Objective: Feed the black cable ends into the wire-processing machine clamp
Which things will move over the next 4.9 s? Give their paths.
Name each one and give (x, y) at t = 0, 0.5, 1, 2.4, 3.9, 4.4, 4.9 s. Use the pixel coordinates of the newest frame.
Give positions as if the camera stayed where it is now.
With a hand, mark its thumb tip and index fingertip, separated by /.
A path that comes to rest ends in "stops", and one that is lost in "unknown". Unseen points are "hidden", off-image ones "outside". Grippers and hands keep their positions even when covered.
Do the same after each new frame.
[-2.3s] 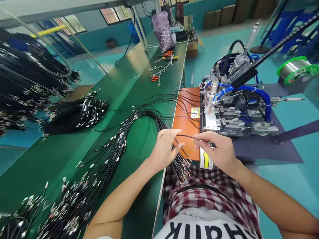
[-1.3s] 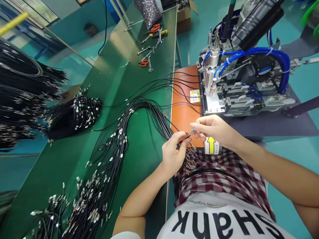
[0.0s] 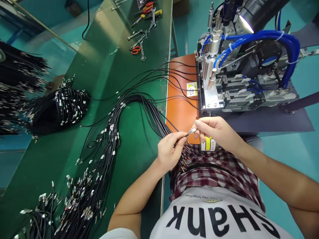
black cable with metal connector: (171, 123) (171, 124) (173, 125) (174, 124) (134, 67) (143, 67) (146, 65)
left hand: (185, 139)/(187, 136) (186, 140)/(188, 136) (188, 141)/(189, 139) (188, 140)/(188, 140) (130, 45)/(135, 53) (149, 65)/(145, 62) (157, 74)/(154, 69)
right hand: (193, 123)/(195, 135) (194, 136)/(194, 136) (193, 138)/(194, 135) (190, 137)/(189, 136) (209, 125)/(207, 116) unknown

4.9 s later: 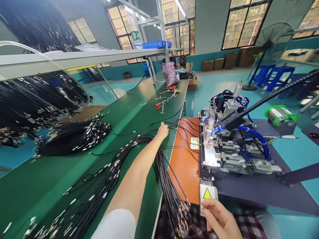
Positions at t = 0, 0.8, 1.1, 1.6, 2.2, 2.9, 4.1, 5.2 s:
black cable with metal connector: (166, 122) (175, 124) stops
black cable with stripped wire ends: (178, 184) (183, 192) (178, 173) (186, 183) (176, 179) (203, 192) (187, 183) (186, 179)
left hand: (172, 128)/(170, 125) (186, 194)/(185, 193) (199, 191)/(198, 191) (171, 180)/(176, 181) (165, 171)/(167, 171) (198, 193)/(197, 192) (217, 197)/(216, 199) (217, 195)/(214, 192)
right hand: (204, 213)/(201, 211) (216, 231)/(212, 228) (220, 216)/(217, 207) (203, 221)/(198, 206) (193, 219)/(186, 206) (217, 201)/(216, 199) (220, 199)/(219, 199) (215, 197)/(215, 200)

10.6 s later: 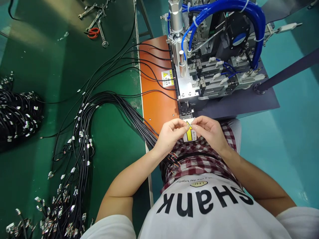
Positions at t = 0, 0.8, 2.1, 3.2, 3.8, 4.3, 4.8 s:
black cable with stripped wire ends: (151, 127) (151, 128) (152, 128) (152, 128) (154, 128) (155, 109) (156, 107)
left hand: (192, 127)/(187, 128) (193, 128)/(188, 129) (191, 126)/(187, 128) (194, 127)/(189, 129) (191, 126)/(191, 125) (183, 110)/(186, 109) (182, 109)/(188, 108)
right hand: (192, 126)/(192, 127) (190, 127)/(191, 127) (194, 125)/(193, 126) (194, 124)/(193, 128) (195, 122)/(196, 126) (194, 106)/(195, 110) (195, 105)/(196, 109)

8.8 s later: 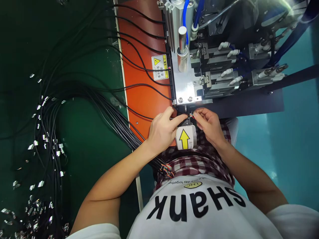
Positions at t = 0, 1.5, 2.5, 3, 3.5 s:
left hand: (178, 121)/(186, 116) (179, 121)/(184, 118) (178, 122)/(184, 117) (178, 123)/(184, 118) (161, 132)/(169, 124)
right hand: (194, 112)/(194, 114) (194, 115)/(195, 119) (194, 112)/(196, 117) (196, 116)/(196, 120) (208, 126)/(206, 129)

